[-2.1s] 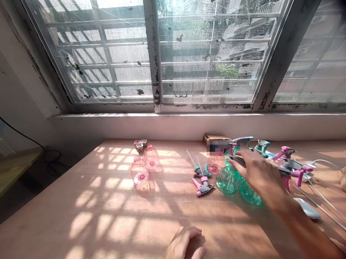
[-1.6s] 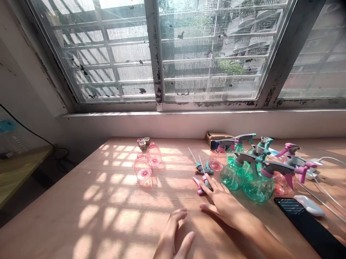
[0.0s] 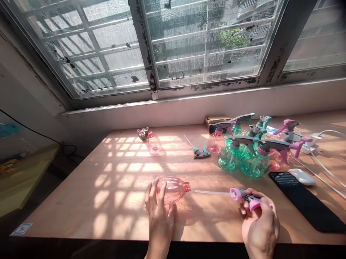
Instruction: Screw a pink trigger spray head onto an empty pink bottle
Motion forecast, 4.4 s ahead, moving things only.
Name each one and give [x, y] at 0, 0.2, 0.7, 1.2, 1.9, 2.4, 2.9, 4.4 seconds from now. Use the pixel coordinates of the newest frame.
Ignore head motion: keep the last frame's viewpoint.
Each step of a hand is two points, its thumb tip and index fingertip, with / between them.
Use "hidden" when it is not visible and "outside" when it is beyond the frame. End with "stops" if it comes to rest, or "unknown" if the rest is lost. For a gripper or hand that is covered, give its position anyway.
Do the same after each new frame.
translucent pink bottle: [172, 190] [172, 189] [184, 189] [185, 191] [189, 190] [191, 188] hidden [190, 190]
pink and grey trigger spray head: [247, 198] [238, 195] [213, 194] [218, 202] [220, 203] [222, 203] stops
left hand: [167, 199]/[166, 183] [167, 199]/[167, 183] [181, 198]/[181, 182] [185, 199]/[165, 180] [186, 197]/[174, 181] [184, 194]/[172, 182] unknown
right hand: [257, 197]/[249, 195] [246, 191]/[240, 192] [217, 194]/[215, 181] [212, 195]/[209, 194] [207, 201]/[208, 197] [208, 199]/[210, 197] [207, 203]/[206, 198] [207, 200]/[208, 198]

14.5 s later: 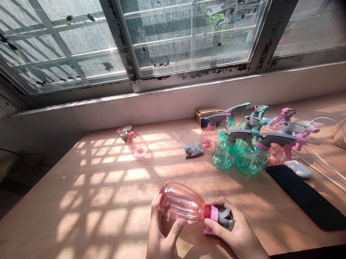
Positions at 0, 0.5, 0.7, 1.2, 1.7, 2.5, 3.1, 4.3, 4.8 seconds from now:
left hand: [178, 214]/[164, 192] [178, 214]/[163, 193] [181, 215]/[165, 193] [177, 215]/[163, 196] [173, 212]/[164, 196] [177, 216]/[165, 191] [185, 219]/[167, 191] [173, 208]/[164, 194] [177, 218]/[165, 194]

